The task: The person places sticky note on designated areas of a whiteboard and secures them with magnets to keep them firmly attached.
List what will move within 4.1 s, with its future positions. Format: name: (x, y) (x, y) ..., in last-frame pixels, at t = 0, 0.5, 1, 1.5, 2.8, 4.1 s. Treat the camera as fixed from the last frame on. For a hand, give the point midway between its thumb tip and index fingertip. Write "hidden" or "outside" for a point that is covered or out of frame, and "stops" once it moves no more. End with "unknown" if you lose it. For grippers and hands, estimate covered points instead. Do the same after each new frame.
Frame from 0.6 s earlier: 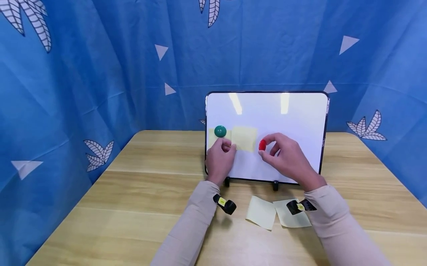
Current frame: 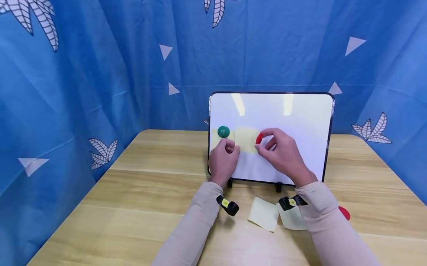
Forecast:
red round magnet: (259, 139) (255, 134) (250, 130) stops
left hand: (234, 146) (234, 146) (234, 146) (234, 146) (234, 147) (234, 158)
right hand: (256, 142) (252, 137) (247, 133) (246, 130) (244, 133) (264, 158)

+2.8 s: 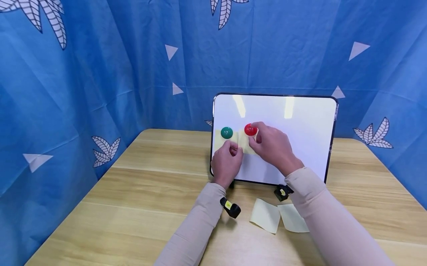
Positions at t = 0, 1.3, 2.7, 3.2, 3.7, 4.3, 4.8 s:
left hand: (238, 148) (237, 159) (251, 183) (257, 198) (261, 209) (260, 209) (257, 206)
right hand: (248, 135) (267, 160) (294, 178) (304, 184) (315, 186) (318, 196) (321, 202)

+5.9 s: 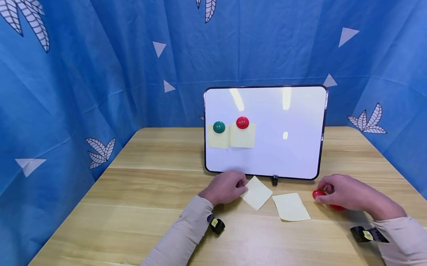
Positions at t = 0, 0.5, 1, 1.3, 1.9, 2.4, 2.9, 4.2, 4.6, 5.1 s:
red round magnet: (319, 195) (319, 195) (320, 194) (320, 192) (322, 186) (323, 184) (322, 181) (323, 176) stops
pale yellow sticky note: (256, 193) (257, 191) (257, 191) (257, 191) (258, 191) (258, 189) (259, 186) (256, 178) stops
left hand: (243, 190) (244, 189) (244, 189) (244, 190) (244, 189) (244, 189) (244, 187) (245, 180) stops
right hand: (315, 198) (316, 199) (317, 198) (317, 196) (317, 191) (318, 189) (317, 187) (316, 182) stops

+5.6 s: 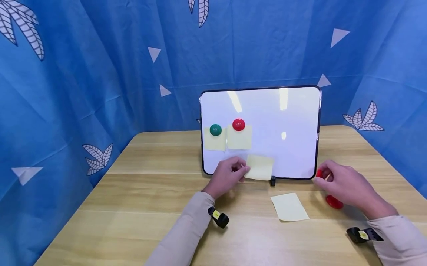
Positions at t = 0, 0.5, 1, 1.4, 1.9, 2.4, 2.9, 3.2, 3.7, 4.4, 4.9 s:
red round magnet: (320, 174) (319, 174) (319, 174) (318, 174) (317, 175) (318, 174) (316, 169) (312, 163) (295, 147) (284, 137) (273, 132)
pale yellow sticky note: (259, 168) (261, 158) (259, 153) (261, 148) (259, 142) (261, 139) stops
left hand: (247, 170) (250, 160) (248, 154) (250, 150) (248, 143) (250, 141) stops
right hand: (314, 178) (314, 178) (313, 177) (312, 178) (311, 179) (312, 178) (312, 174) (309, 167) (291, 152) (281, 140) (270, 134)

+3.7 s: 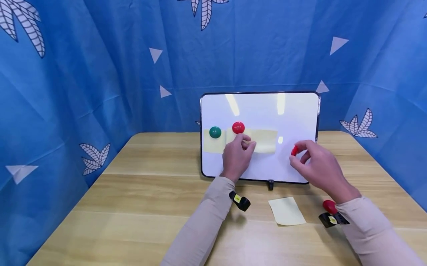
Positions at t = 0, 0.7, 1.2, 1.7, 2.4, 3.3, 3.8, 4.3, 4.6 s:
red round magnet: (294, 151) (283, 140) (273, 135) (271, 131) (267, 129) stops
left hand: (251, 142) (252, 142) (251, 142) (251, 141) (251, 142) (250, 142) (250, 143) (249, 148) (251, 152)
right hand: (291, 155) (281, 144) (270, 137) (268, 133) (263, 131) (262, 130) (267, 133) (276, 142) (278, 146)

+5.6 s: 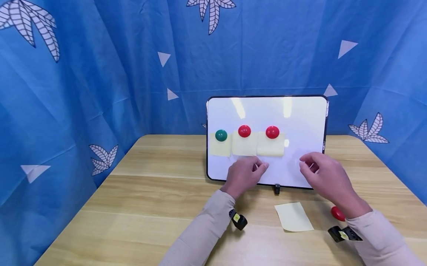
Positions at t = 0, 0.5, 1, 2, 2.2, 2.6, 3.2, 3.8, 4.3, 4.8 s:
pale yellow sticky note: (294, 217) (294, 217) (294, 217) (295, 216) (295, 216) (293, 213) (290, 208) stops
left hand: (263, 168) (273, 185) (277, 200) (281, 214) (280, 213) (276, 210) (270, 206) (273, 205) (277, 201) (280, 197)
right hand: (298, 164) (306, 174) (312, 179) (323, 197) (325, 202) (328, 207) (332, 212) (332, 212) (330, 212) (327, 211)

